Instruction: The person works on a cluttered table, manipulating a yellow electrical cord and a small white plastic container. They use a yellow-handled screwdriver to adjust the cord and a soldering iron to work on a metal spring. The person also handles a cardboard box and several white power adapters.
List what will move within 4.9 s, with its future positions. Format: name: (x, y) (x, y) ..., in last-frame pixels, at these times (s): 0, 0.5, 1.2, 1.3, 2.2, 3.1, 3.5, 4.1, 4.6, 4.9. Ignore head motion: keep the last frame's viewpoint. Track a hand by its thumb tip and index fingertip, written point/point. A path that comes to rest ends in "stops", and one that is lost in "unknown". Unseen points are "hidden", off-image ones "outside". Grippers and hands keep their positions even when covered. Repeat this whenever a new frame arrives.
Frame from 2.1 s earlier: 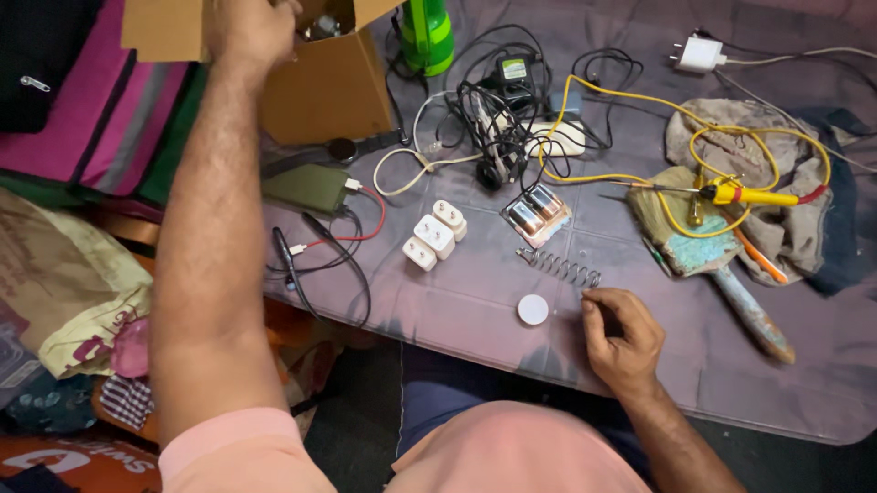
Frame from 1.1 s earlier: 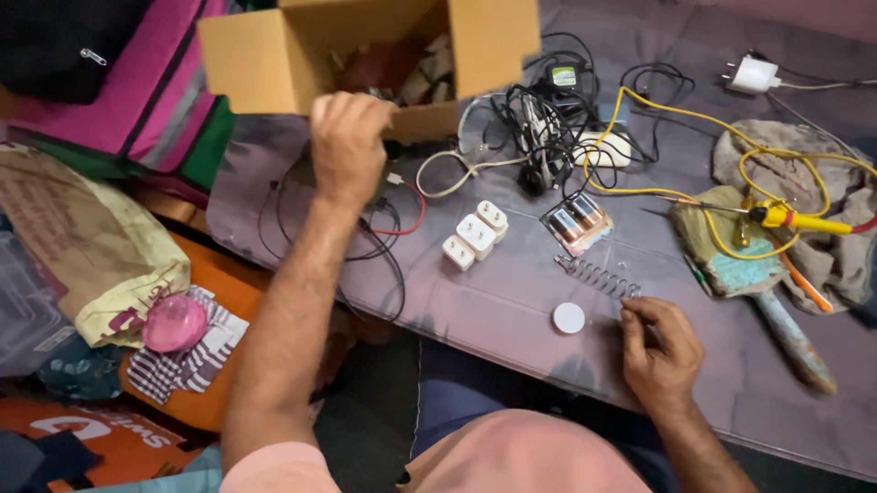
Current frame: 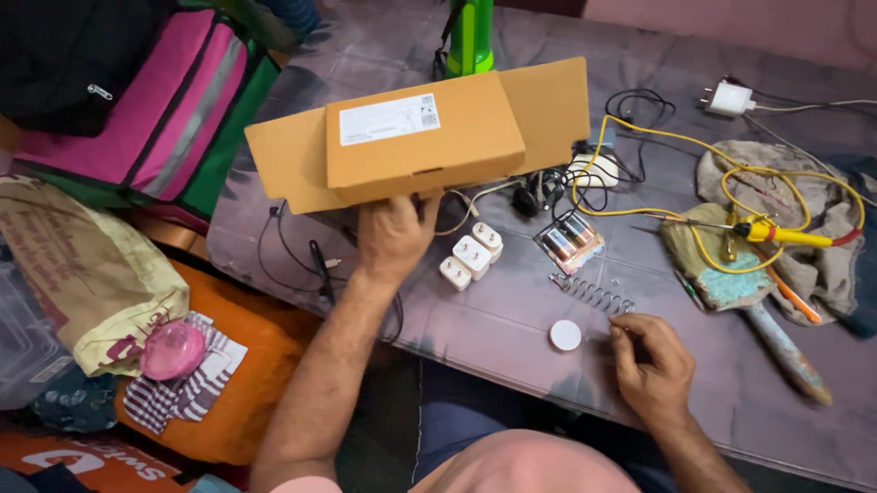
brown cardboard box: (422, 140) (411, 151) (428, 155) (428, 149) (415, 101) (403, 110) (395, 106) (397, 128) (414, 136) (420, 130)
blister pack of batteries: (569, 241) (569, 241) (569, 241) (569, 241) (569, 241) (569, 241) (569, 241) (569, 241) (568, 263) (568, 263)
left hand: (439, 192)/(409, 166) (389, 156)/(352, 93) (381, 121)/(383, 107) (385, 121)/(378, 95) (406, 145)/(406, 122) (402, 159)/(402, 133) (401, 162)/(395, 141) (402, 162)/(400, 145) (396, 164)/(399, 139) (396, 162)/(401, 138)
right hand: (616, 327)/(619, 320) (621, 330)/(624, 324) (621, 329)/(624, 323) (621, 331)/(624, 324) (627, 333)/(628, 327) (574, 232)/(581, 229) (465, 127)/(467, 116) (526, 160)/(532, 154) (578, 265)/(572, 249) (576, 269)/(564, 252)

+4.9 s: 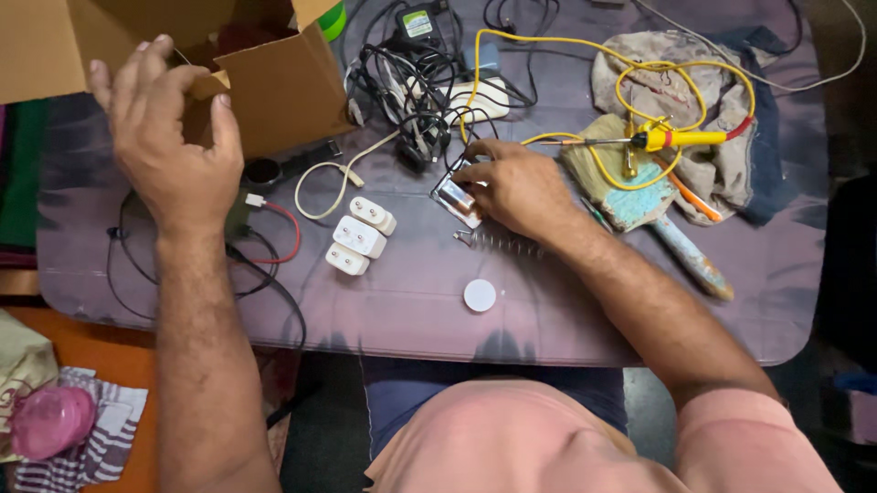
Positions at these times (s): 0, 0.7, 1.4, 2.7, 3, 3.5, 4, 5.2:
brown cardboard box: (226, 68) (209, 61) stops
blister pack of batteries: (462, 194) (473, 184) (514, 161) (488, 168) stops
metal coil spring: (499, 242) (499, 242) (499, 242) (517, 245) (514, 245) (536, 200) (556, 189) (583, 199)
left hand: (213, 119)/(203, 85) (362, 180)/(351, 154) (517, 185)/(506, 169) (458, 209)/(456, 192) (455, 244)/(465, 222) (494, 218)/(495, 207) (528, 192)/(527, 160) (531, 196)/(534, 186)
right hand: (474, 197)/(459, 180) (485, 183)/(489, 158) (535, 166)/(545, 153) (537, 248)/(525, 235) (532, 244)/(525, 236) (556, 178)/(553, 168) (547, 189)/(545, 182) (540, 207)/(536, 187)

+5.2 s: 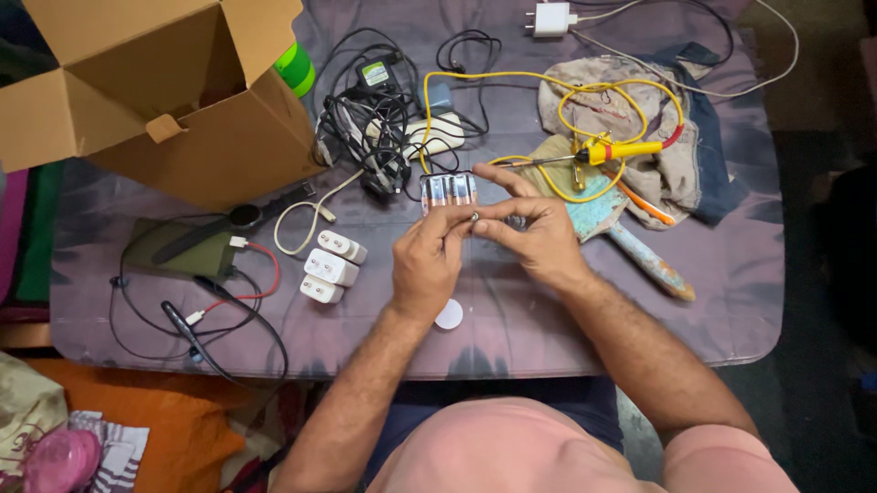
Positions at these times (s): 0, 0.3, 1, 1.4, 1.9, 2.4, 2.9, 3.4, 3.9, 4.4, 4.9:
metal coil spring: (502, 220) (504, 224) (480, 233) (474, 227) (478, 226) (488, 230) (420, 278) (477, 234) (469, 246) (463, 251) (456, 239)
left hand: (467, 220)/(468, 212) (470, 224)/(468, 214) (428, 227)/(436, 225) (415, 232)/(424, 233) (414, 235)/(424, 232) (393, 247)/(401, 246) (385, 262)/(395, 268) (410, 269)/(415, 260) (422, 270)/(425, 261) (350, 242)/(350, 240) (124, 66)/(106, 69)
right hand: (480, 231)/(475, 212) (479, 226)/(474, 211) (463, 250)/(466, 213) (462, 244)/(472, 199) (468, 238)/(468, 217) (461, 243)/(466, 223) (429, 279)/(419, 264) (441, 250)/(441, 245) (434, 258)/(435, 253) (431, 271)/(432, 245) (442, 241)/(440, 229)

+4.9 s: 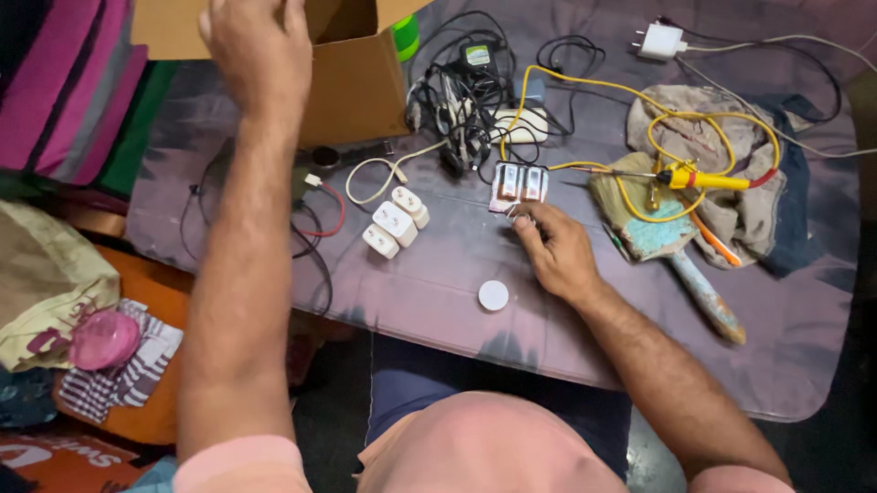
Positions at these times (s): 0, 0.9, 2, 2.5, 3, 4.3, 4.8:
metal coil spring: (529, 223) (550, 247) stops
small round white container: (492, 296) (510, 236) (556, 191) (576, 203) (580, 199) (569, 200) (569, 201)
round white lid: (492, 294) (512, 236) (559, 192) (580, 203) (581, 200) (570, 201) (570, 202)
left hand: outside (509, 249)/(511, 218) (559, 197)/(569, 171) (574, 210)/(582, 163) (587, 210)/(586, 163) (584, 203)/(591, 163) (588, 204)/(594, 162)
right hand: (518, 220)/(516, 210) (524, 248)/(529, 205) (560, 203)/(572, 160) (581, 197)/(572, 187) (603, 191)/(584, 184) (590, 195)/(581, 186) (604, 182)/(580, 175)

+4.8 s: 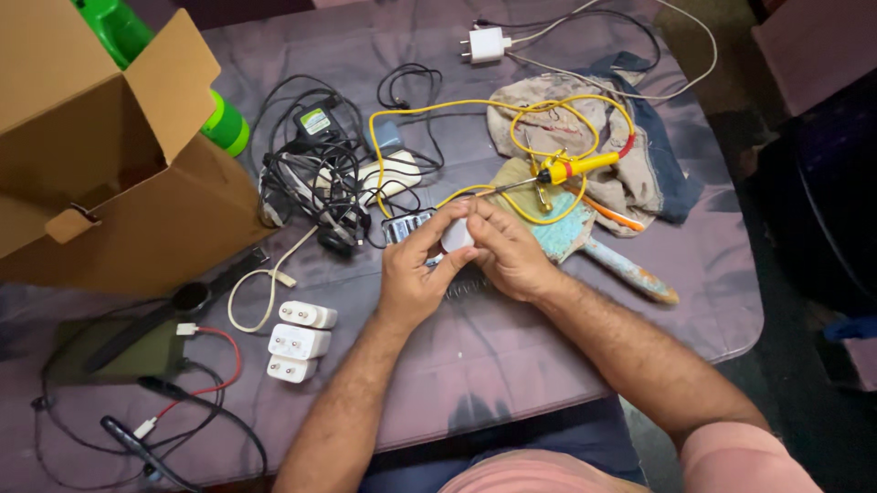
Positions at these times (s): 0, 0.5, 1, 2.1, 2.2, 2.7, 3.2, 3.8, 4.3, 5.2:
small round white container: (458, 236) (444, 225) (443, 225) (451, 228) (452, 229) (451, 225) (446, 223) (454, 221) (457, 228) (445, 241)
round white lid: (459, 236) (448, 225) (448, 226) (454, 226) (455, 227) (454, 224) (449, 221) (458, 220) (461, 227) (445, 239)
left hand: (472, 249)/(459, 206) (455, 242)/(439, 192) (442, 232)/(448, 209) (451, 235)/(457, 210) (453, 236)/(457, 210) (454, 236)/(452, 210) (451, 230)/(449, 212) (461, 241)/(437, 199) (472, 247)/(451, 203) (444, 241)/(449, 227)
right hand: (478, 218)/(454, 215) (452, 236)/(449, 206) (445, 247)/(450, 204) (449, 247)/(441, 204) (452, 246)/(438, 207) (462, 238)/(436, 209) (466, 229)/(434, 207) (474, 233)/(447, 203) (475, 235)/(458, 212) (477, 231)/(449, 231)

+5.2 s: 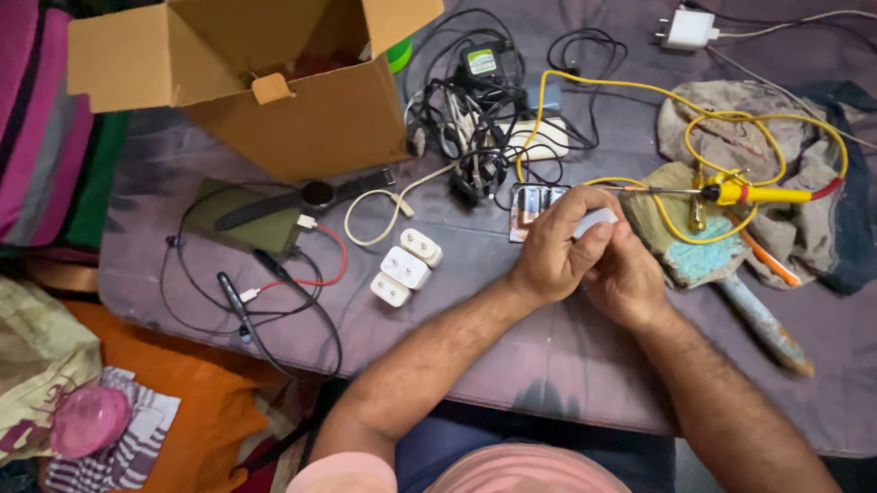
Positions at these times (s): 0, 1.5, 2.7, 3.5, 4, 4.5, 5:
small round white container: (593, 223) (578, 188) (603, 210) (611, 210) (616, 210) (612, 211) (610, 203)
round white lid: (595, 220) (617, 208) (640, 217) (653, 219) stops
left hand: (608, 223)/(612, 210) (546, 178)/(593, 170) (582, 190)/(623, 194) (591, 192)/(629, 198) (599, 199)/(633, 198) (595, 196)/(630, 192) (588, 187)/(625, 187)
right hand: (627, 224)/(590, 214) (596, 226)/(638, 185) (603, 215)/(616, 199) (613, 215)/(624, 200) (616, 216)/(628, 198) (626, 205)/(609, 202) (635, 204)/(613, 202)

